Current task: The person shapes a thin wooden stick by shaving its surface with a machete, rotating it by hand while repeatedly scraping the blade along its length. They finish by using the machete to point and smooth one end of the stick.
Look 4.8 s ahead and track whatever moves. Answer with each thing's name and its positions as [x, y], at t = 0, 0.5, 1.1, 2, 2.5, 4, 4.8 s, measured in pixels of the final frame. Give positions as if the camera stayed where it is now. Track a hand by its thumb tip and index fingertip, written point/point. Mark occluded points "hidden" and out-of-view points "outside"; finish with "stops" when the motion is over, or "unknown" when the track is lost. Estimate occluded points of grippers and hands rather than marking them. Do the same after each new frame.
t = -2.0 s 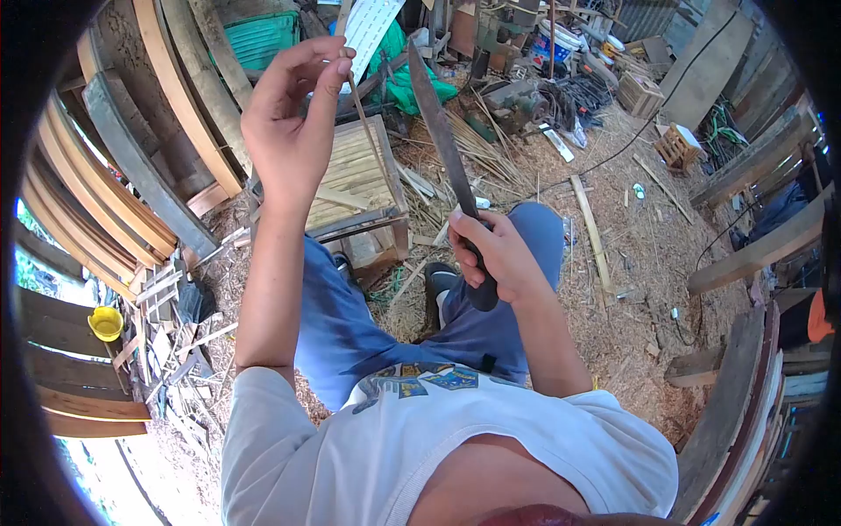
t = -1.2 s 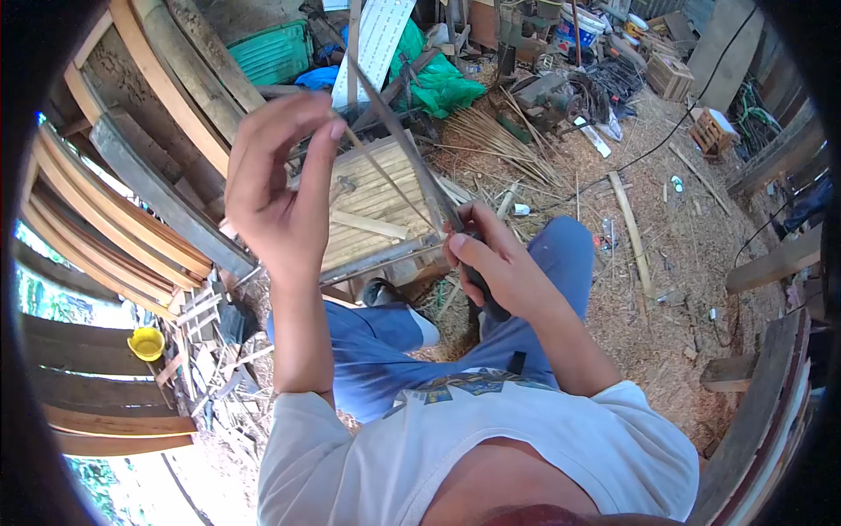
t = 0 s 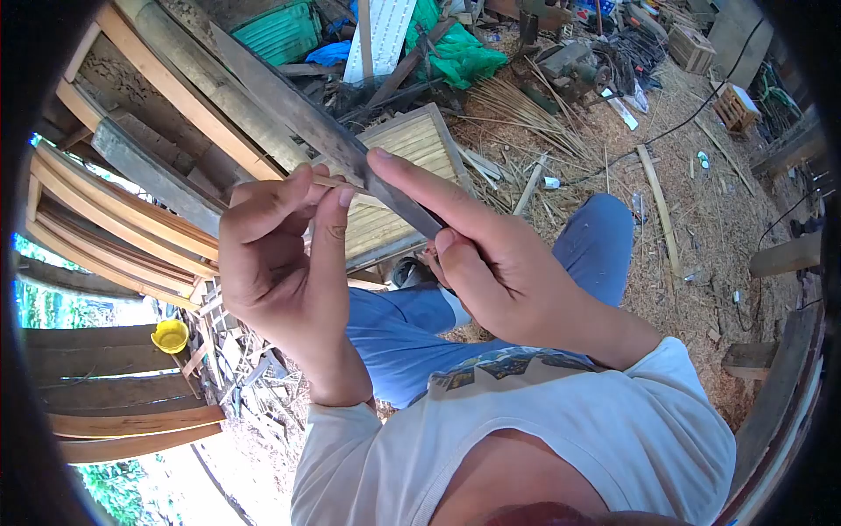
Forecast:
machete with black handle: [355, 160] [347, 173] [341, 186] [347, 212] [365, 214] [433, 233] [456, 235]
thin wooden stick: [357, 189] [348, 208] [347, 223] [384, 242] [377, 249] [387, 261] [391, 249]
left hand: [341, 195]/[303, 180] [321, 208]/[279, 200] [328, 220]/[279, 215] [342, 245]/[291, 250] [321, 262]/[270, 271] [314, 284]/[274, 297] [301, 279]/[259, 286]
right hand: [456, 246]/[393, 170] [446, 261]/[396, 185] [456, 279]/[394, 212] [464, 313]/[407, 241] [465, 312]/[415, 248] [492, 302]/[459, 254] [507, 296]/[486, 256]

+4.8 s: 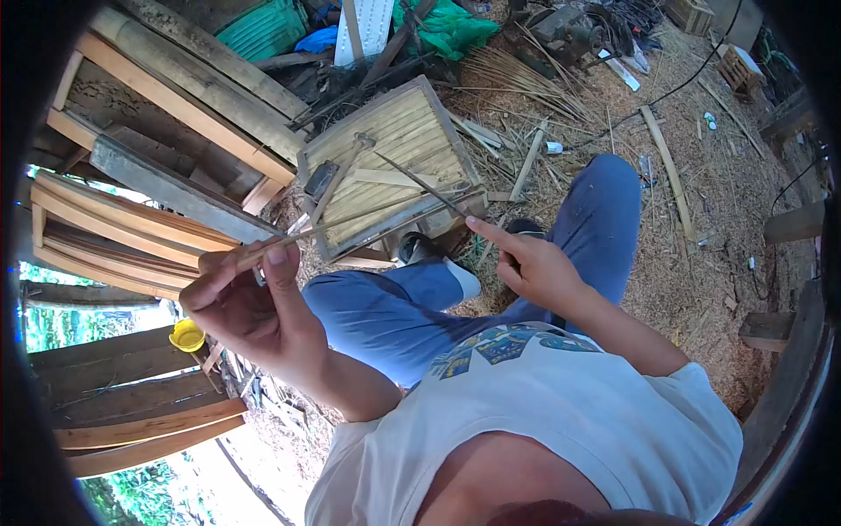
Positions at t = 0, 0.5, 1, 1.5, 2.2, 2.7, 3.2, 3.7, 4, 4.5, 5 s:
machete with black handle: [444, 201] [450, 227] [407, 275] [337, 198] [440, 166] [444, 166] [444, 193] [440, 208] [499, 192] [487, 144] [473, 180]
thin wooden stick: [357, 216] [364, 272] [379, 299] [332, 217] [330, 165] [303, 135] [357, 122] [363, 180] [351, 194] [401, 170] [389, 143]
left hand: [269, 254]/[229, 264] [296, 291]/[259, 299] [322, 307]/[300, 306] [303, 224]/[290, 221] [260, 170]/[238, 170] [210, 102]/[204, 92] [374, 158]/[376, 148] [359, 182]/[365, 177] [352, 201]/[357, 199] [406, 182]/[413, 185] [405, 163]/[410, 162]
right hand: [503, 262]/[477, 221] [490, 282]/[471, 232] [472, 345]/[436, 286] [433, 294]/[385, 202] [458, 206]/[448, 162] [450, 209]/[460, 213] [445, 219]/[450, 235] [440, 223]/[447, 240] [494, 211]/[492, 214] [489, 176]/[488, 164] [458, 220]/[462, 193]

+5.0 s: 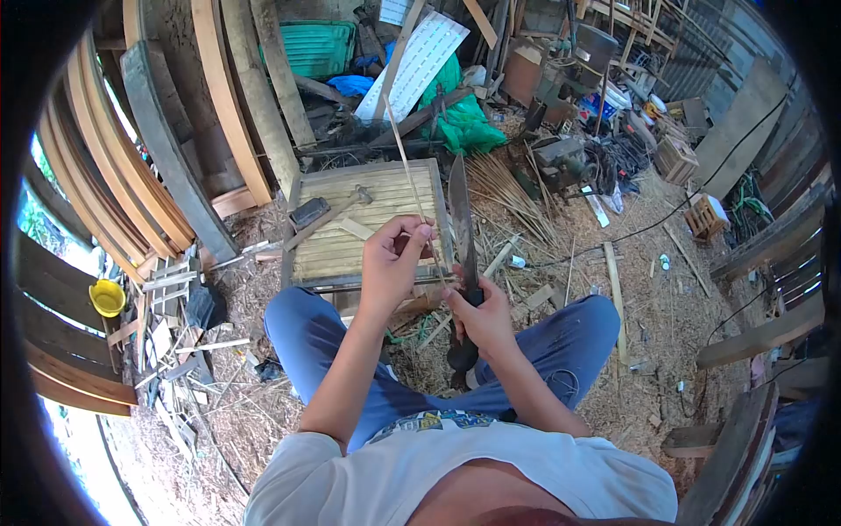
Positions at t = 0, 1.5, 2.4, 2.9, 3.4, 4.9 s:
machete with black handle: [468, 263] [500, 263] [519, 272] [512, 273] [491, 253] [457, 160]
thin wooden stick: [418, 204] [406, 202] [462, 192] [463, 191] [474, 200] [445, 145]
left hand: [425, 227]/[427, 227] [365, 134]/[372, 117] [451, 113]/[446, 94] [454, 114]/[449, 93] [458, 137]/[467, 92] [429, 140]/[436, 116]
right hand: [446, 294]/[452, 271] [487, 305]/[484, 286] [505, 311]/[533, 260] [501, 316]/[527, 261] [489, 306]/[514, 231] [474, 248]/[477, 163]

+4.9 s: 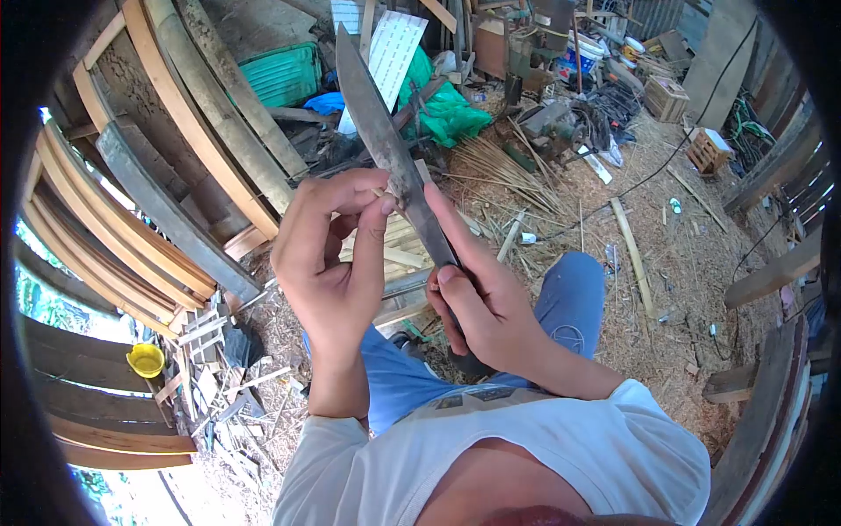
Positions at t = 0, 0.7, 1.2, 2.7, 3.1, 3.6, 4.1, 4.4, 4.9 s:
machete with black handle: [414, 200] [385, 225] [404, 274] hidden [467, 301] [466, 303] [493, 308] [524, 290] [627, 222]
thin wooden stick: [393, 200] [370, 237] [375, 281] [398, 341] [408, 338] [420, 339] [402, 355] [403, 333] [469, 276]
left hand: [379, 198]/[376, 178] [346, 236]/[331, 224] [334, 285]/[313, 279] [334, 372]/[314, 371] [335, 367]/[317, 362] [335, 370]/[315, 365] [317, 390]/[302, 388] [263, 425]/[257, 420] [315, 349]/[311, 345]
right hand: [447, 277]/[434, 196] [427, 288]/[400, 217] [443, 319]/[410, 264] [466, 362]/[437, 326] [486, 339]/[467, 300] [495, 345]/[477, 309] [501, 329]/[494, 295] [518, 295]/[503, 294] [633, 199]/[626, 201]

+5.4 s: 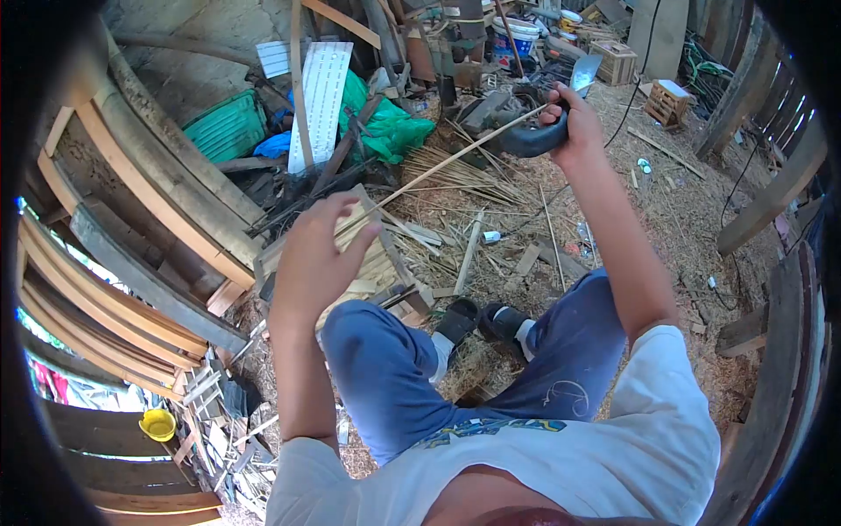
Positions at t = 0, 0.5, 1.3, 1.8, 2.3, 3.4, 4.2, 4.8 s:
machete with black handle: [565, 109] [557, 107] [486, 82] [475, 86] [452, 97] [429, 143] [432, 146] [452, 122]
thin wooden stick: [427, 174] [434, 97] [368, 111] [405, 113] [448, 116] [450, 116] [448, 125] [454, 116]
left hand: [374, 224]/[357, 199] [429, 137]/[440, 143] [375, 114]/[385, 105] [404, 120]/[414, 113] [437, 136]/[441, 130] [443, 149]/[453, 160] [439, 160]/[447, 172] [441, 161]/[449, 177]
right hand: [560, 86]/[556, 89] [561, 92]/[549, 91] [479, 108]/[474, 105] [471, 111]/[465, 115] [476, 118]/[462, 124] [463, 154]/[476, 151] [455, 161]/[480, 160] [474, 142]/[490, 152]

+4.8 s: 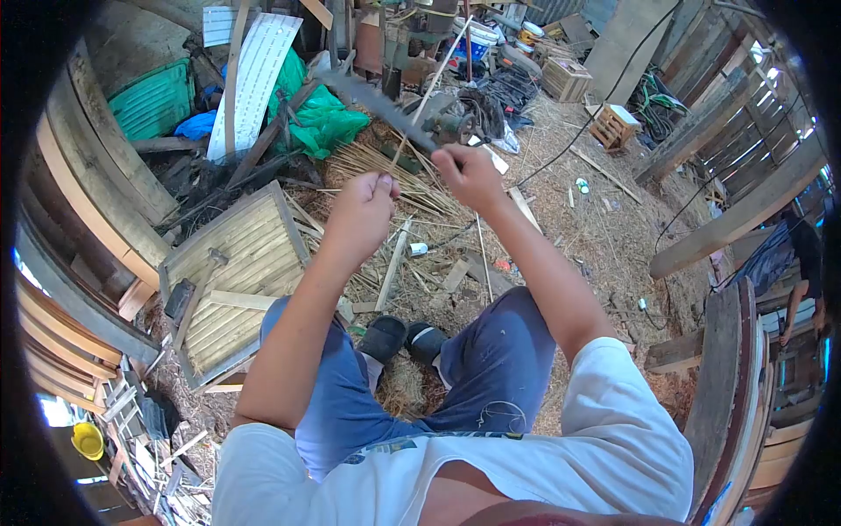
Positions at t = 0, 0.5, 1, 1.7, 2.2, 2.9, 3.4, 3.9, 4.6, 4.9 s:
machete with black handle: [405, 126] [384, 158] [399, 139] [316, 268] [319, 293] [321, 304] stops
thin wooden stick: [414, 121] [405, 123] [319, 171] [300, 269] [311, 279] [313, 287] [312, 285] [311, 284] stops
left hand: [388, 176]/[395, 197] [378, 186]/[383, 205] [301, 237]/[315, 248] [330, 325]/[333, 323] [332, 320]/[336, 320] [326, 311]/[341, 318] [328, 311]/[338, 319] [328, 315]/[339, 323] stops
right hand: [430, 155]/[443, 167] [416, 166]/[432, 175] [415, 156]/[431, 182] [342, 277]/[369, 272] [348, 297]/[370, 289] [344, 305]/[367, 292] stops

